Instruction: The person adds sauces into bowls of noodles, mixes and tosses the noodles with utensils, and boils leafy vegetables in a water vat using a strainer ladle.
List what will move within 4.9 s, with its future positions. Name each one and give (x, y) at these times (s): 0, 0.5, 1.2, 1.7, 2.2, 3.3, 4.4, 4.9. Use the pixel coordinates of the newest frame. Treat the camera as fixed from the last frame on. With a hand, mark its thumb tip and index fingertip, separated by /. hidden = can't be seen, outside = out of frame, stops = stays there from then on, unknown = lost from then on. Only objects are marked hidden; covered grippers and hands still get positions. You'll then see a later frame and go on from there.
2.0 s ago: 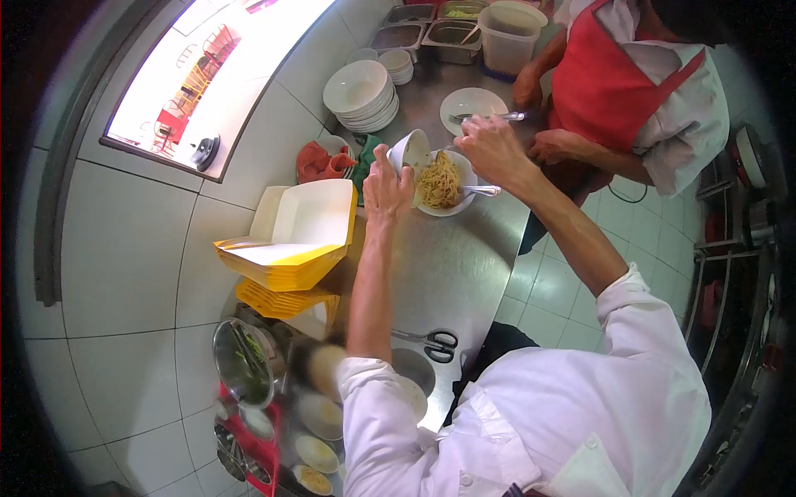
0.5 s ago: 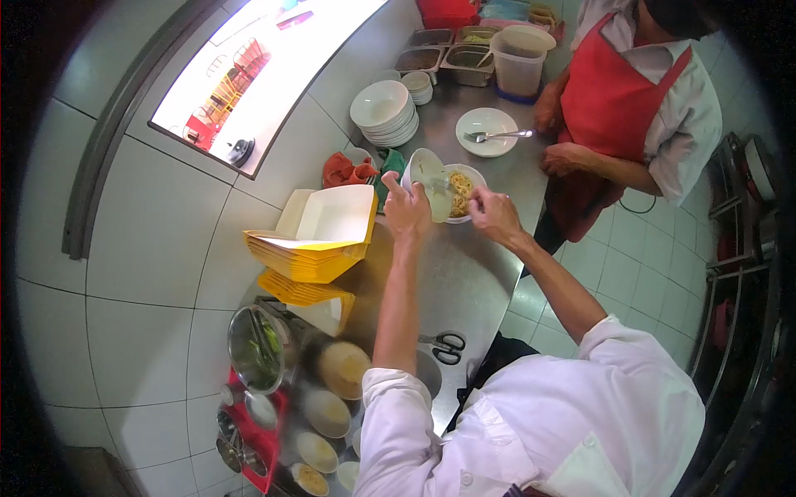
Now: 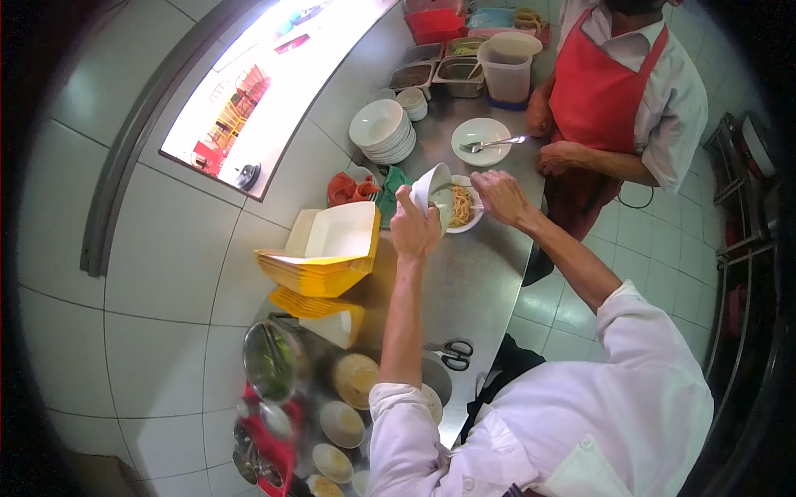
white mixing bowl: (434, 196) (430, 195) (348, 372) outside outside stops
white mixing bowl: (326, 487) (326, 487) (326, 487) (326, 487) (326, 487) (353, 475) (460, 116) (456, 118)
metal fork: (449, 185) (450, 184) (465, 286) (315, 485) (310, 489) (328, 471) (498, 118) (488, 130)
left hand: (428, 201)/(408, 185) (429, 201)/(403, 191) (332, 397)/(315, 394) outside outside (322, 490)/(332, 474) (450, 105)/(436, 113) (450, 102)/(434, 111)
right hand: (482, 184)/(476, 172) (475, 190)/(475, 185) (467, 282)/(471, 276) (322, 482)/(323, 479) (311, 482)/(310, 478) (341, 470)/(340, 466) (528, 123)/(529, 125) (512, 128)/(505, 118)

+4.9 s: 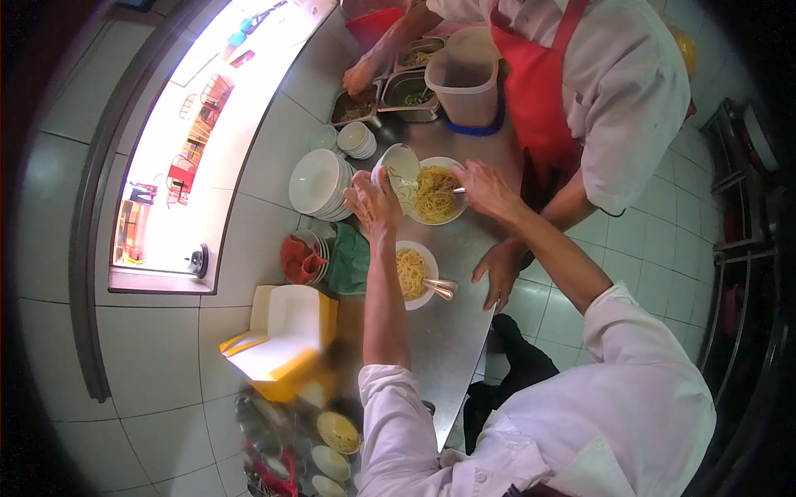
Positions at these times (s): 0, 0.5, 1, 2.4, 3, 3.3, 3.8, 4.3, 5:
white mixing bowl: (398, 175) (387, 178) (397, 170) (409, 187) (397, 185) (390, 195) (349, 259) outside outside
metal fork: (438, 188) (425, 168) (419, 190) (436, 194) (426, 198) (436, 193) (424, 290) (410, 380) outside
left hand: (384, 164)/(369, 174) (376, 168)/(358, 174) (387, 166)/(370, 173) (391, 181)/(374, 185) (389, 179)/(370, 188) (383, 187)/(365, 197) (320, 280)/(317, 287) outside outside
right hand: (469, 180)/(460, 167) (452, 173)/(442, 157) (445, 197)/(447, 187) (460, 182)/(456, 171) (449, 212)/(451, 207) (448, 206)/(452, 200) (474, 231)/(473, 223) (421, 386)/(423, 382) outside

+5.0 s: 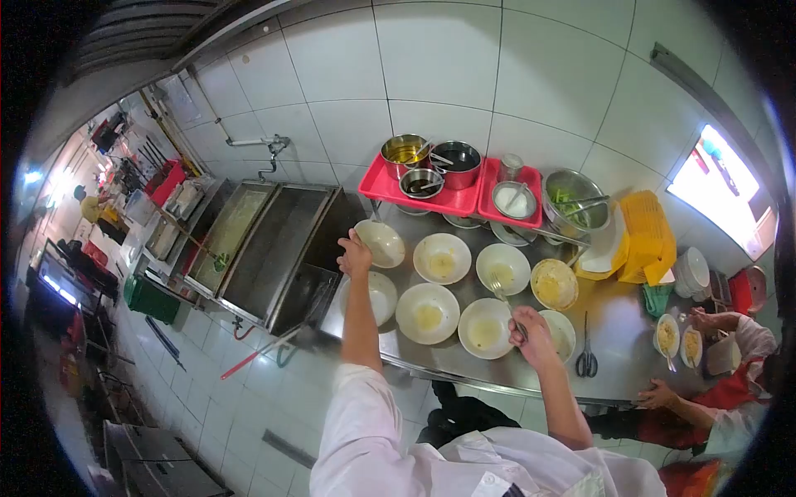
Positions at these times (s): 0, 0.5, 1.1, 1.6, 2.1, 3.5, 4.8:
metal fork: (502, 297) (421, 237) hidden hidden hidden hidden hidden
wooden-handled strainer ladle with greens: (220, 262) (220, 262) (220, 262) (220, 262) (220, 262) (195, 233) (250, 228)
left hand: (353, 226)/(345, 239) (359, 233)/(356, 241) (317, 287)/(335, 280) (215, 422)/(225, 409) (269, 478)/(273, 480) (187, 362)/(194, 365) (171, 316)/(177, 323)
right hand: (516, 310)/(515, 311) (425, 222)/(424, 222) (364, 271)/(361, 263) (237, 388)/(237, 382) (164, 278)/(167, 271) (183, 209)/(187, 203) (221, 252)/(225, 254)

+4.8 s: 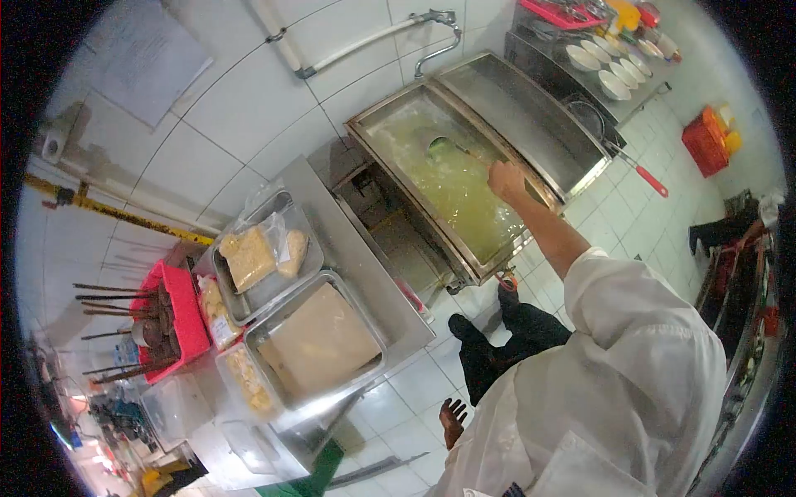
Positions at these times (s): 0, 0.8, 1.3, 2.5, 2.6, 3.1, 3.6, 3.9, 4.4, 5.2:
wooden-handled strainer ladle with greens: (440, 148) (467, 179) (433, 149) (465, 170) (465, 176) (461, 179) (482, 160) (490, 181) (458, 172) (469, 165)
left hand: (444, 397)/(449, 394) (460, 381)/(465, 379) (461, 382)/(465, 380) (460, 382)/(464, 380) (460, 382)/(464, 380) (459, 378)/(462, 375) (449, 373)/(454, 369) (454, 377)/(455, 378) (459, 377)/(463, 374) (457, 381)/(462, 378)
right hand: (492, 172)/(497, 170) (490, 116)/(497, 107) (487, 111)/(509, 107) (498, 146)/(501, 141) (498, 147)/(499, 141) (506, 133)/(511, 123) (526, 89)/(536, 73) (533, 99)/(534, 84) (501, 108)/(509, 90) (508, 113)/(514, 100)

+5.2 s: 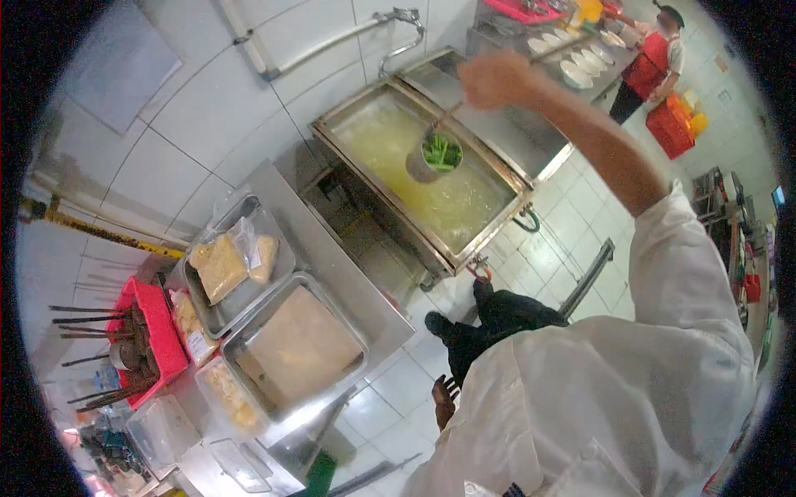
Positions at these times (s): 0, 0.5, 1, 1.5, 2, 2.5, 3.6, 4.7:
wooden-handled strainer ladle with greens: (437, 155) (454, 155) (501, 168) (530, 127) (527, 102) (511, 113) (489, 132) (492, 145)
red-handled mesh skimmer: (550, 109) (550, 109) (550, 109) (550, 109) (559, 100) (553, 73) (467, 189) (439, 122)
left hand: (441, 377)/(446, 373) (449, 334)/(453, 330) (514, 75)/(488, 86) (474, 34)/(468, 55) (491, 3)/(471, 21) (461, 7)/(441, 27) (460, 12)/(448, 28) (447, 36)/(428, 49)
right hand: (474, 100)/(479, 88) (470, 105)/(474, 98) (458, 153)/(454, 139) (609, 149)/(615, 146) (619, 155)/(616, 150) (622, 149)/(616, 154) (568, 182)/(566, 190) (581, 199)/(573, 184)

